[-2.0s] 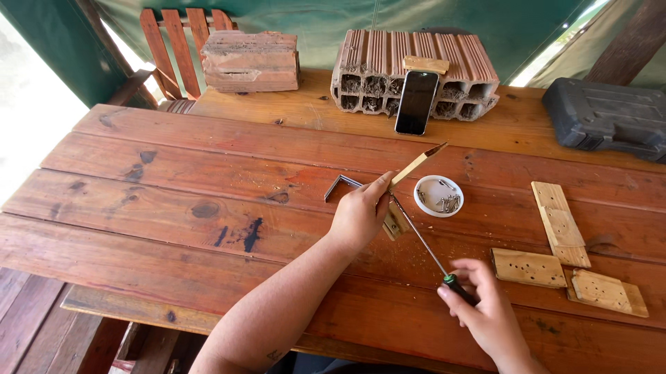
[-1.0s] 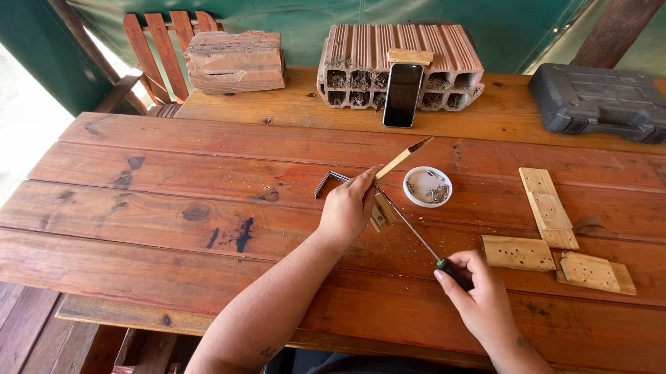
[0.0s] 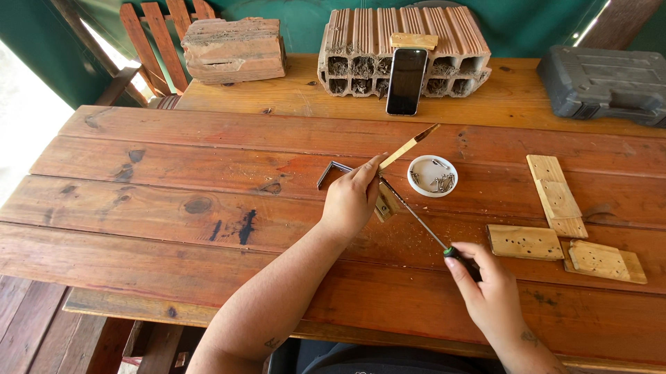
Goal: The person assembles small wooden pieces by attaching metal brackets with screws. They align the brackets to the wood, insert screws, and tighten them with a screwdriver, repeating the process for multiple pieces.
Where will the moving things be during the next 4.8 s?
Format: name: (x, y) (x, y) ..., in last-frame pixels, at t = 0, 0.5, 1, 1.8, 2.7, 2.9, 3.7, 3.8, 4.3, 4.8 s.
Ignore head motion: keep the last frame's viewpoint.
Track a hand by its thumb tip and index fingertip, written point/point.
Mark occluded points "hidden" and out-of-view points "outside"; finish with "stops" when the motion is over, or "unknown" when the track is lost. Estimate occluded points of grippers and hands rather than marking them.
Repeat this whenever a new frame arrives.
screwdriver with black and green handle: (437, 239) (435, 239) (431, 240) (432, 244) (428, 246) (432, 251) (431, 251) (430, 249) (430, 247) (436, 246)
left hand: (372, 177)/(382, 154) (374, 178)/(383, 155) (374, 176)/(382, 153) (374, 178)/(385, 156) (378, 181)/(387, 158) (380, 182)/(394, 161) (378, 181)/(388, 158) stops
right hand: (450, 264)/(453, 249) (450, 264)/(452, 251) (448, 264)/(447, 254) (442, 269)/(446, 264) (442, 268)/(438, 267) (450, 263)/(433, 265) (442, 273)/(445, 269) (448, 264)/(442, 265) (447, 267)/(439, 273) (446, 272)/(447, 255)

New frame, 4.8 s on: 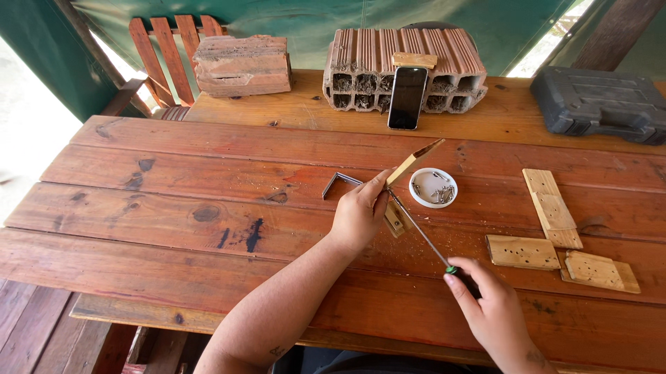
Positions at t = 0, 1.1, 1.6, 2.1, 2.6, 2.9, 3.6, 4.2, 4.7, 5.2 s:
wooden pieces joined by a metal bracket: (395, 179) (378, 167) (417, 204) (420, 207) (423, 213) (419, 212) (423, 210) (431, 211) stops
left hand: (382, 194)/(391, 170) (370, 175)/(373, 162) (410, 210)/(415, 202) (415, 213)/(420, 203) (417, 221)/(422, 212) (412, 221)/(417, 209) (414, 221)/(418, 208) (425, 223)/(428, 206) stops
right hand: (448, 281)/(449, 264) (464, 276)/(453, 254) (438, 252)/(430, 233) (428, 256)/(424, 232) (431, 260)/(423, 243) (425, 261)/(423, 243) (424, 257)/(425, 242) (423, 263)/(423, 253) stops

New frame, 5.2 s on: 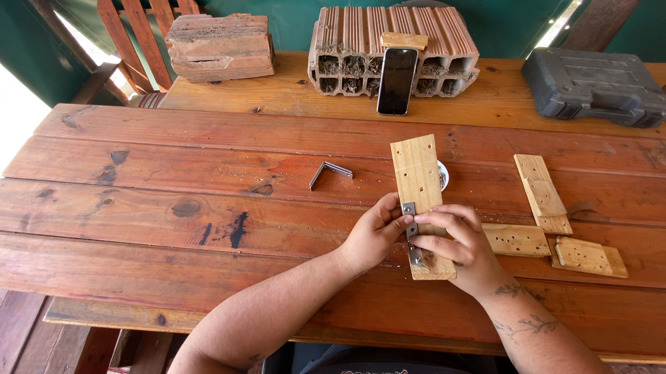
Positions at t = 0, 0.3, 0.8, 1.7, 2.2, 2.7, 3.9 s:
wooden pieces joined by a metal bracket: (421, 203) (394, 179) (364, 163) (380, 170) (383, 166) (384, 164) (390, 164)
left hand: (412, 215)/(418, 197) (391, 197)/(391, 180) (363, 177)/(361, 162) (373, 191)/(376, 174) (374, 193)/(378, 172) (375, 191)/(380, 169) (375, 191)/(381, 175)
right hand: (412, 257)/(415, 243) (433, 221)/(414, 202) (424, 183)/(423, 180) (388, 203)/(390, 200) (381, 203)/(385, 194) (386, 200)/(389, 192) (380, 199)/(390, 200)

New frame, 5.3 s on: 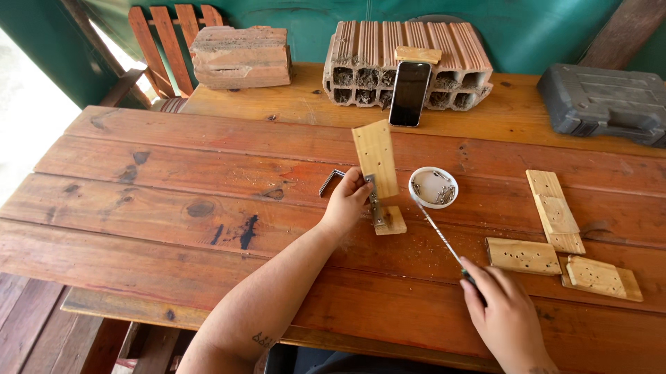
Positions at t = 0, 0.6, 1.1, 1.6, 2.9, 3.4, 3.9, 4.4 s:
screwdriver with black and green handle: (455, 256) (440, 264) (440, 265) (448, 255) (441, 257) (433, 260) (437, 252) (436, 258)
wooden pieces joined by a metal bracket: (379, 177) (394, 185) (398, 187) (401, 188) (398, 182) (401, 183) (392, 172) (397, 176)
left hand: (371, 185)/(373, 180) (380, 198)/(379, 185) (385, 201)/(387, 187) (386, 200)/(384, 198) (382, 194)/(391, 180) (384, 194)/(393, 176) (378, 188)/(385, 168) (379, 188)/(389, 167)
right hand: (464, 287)/(463, 259) (454, 293)/(449, 269) (455, 292)/(447, 268) (473, 280)/(457, 260) (454, 279)/(449, 257) (451, 281)/(439, 263) (447, 275)/(449, 257) (454, 278)/(440, 262)

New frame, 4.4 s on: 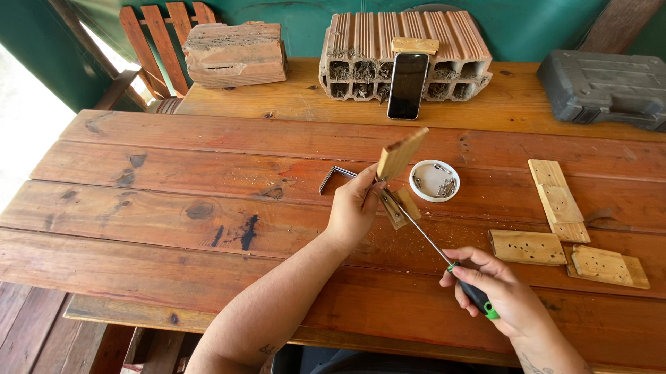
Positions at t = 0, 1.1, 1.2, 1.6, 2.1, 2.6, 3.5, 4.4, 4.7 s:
right hand: (458, 273)/(443, 257) (441, 279)/(441, 257) (450, 272)/(443, 250) (451, 272)/(447, 263) (450, 268)/(446, 273) (451, 268)/(441, 264) (443, 269)/(442, 256) (433, 279)/(453, 259) (448, 268)/(442, 262)

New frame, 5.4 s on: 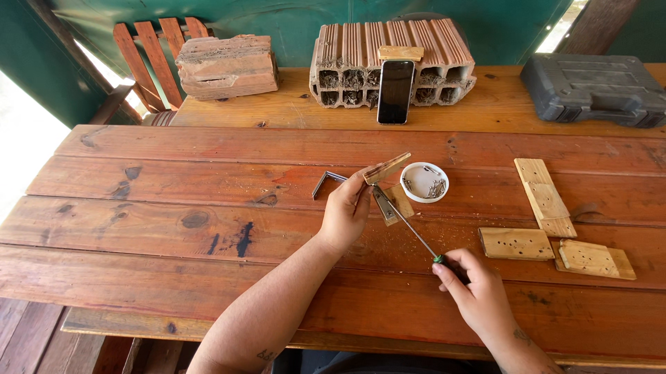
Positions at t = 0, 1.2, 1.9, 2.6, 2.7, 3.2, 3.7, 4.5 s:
wooden pieces joined by a metal bracket: (385, 178) (385, 173) (383, 169) (372, 163) (373, 165) (386, 172) stops
left hand: (368, 187)/(377, 168) (369, 189)/(378, 166) (368, 187)/(374, 162) (361, 183)/(368, 159) (362, 184)/(368, 158) (369, 190)/(378, 169) (368, 189)/(375, 171) (362, 186)/(374, 165)
right hand: (437, 270)/(441, 269) (435, 275)/(444, 252) (438, 270)/(435, 252) (453, 274)/(443, 252) (453, 272)/(441, 253) (447, 271)/(435, 254) (440, 268)/(431, 254) (427, 269)/(419, 260)

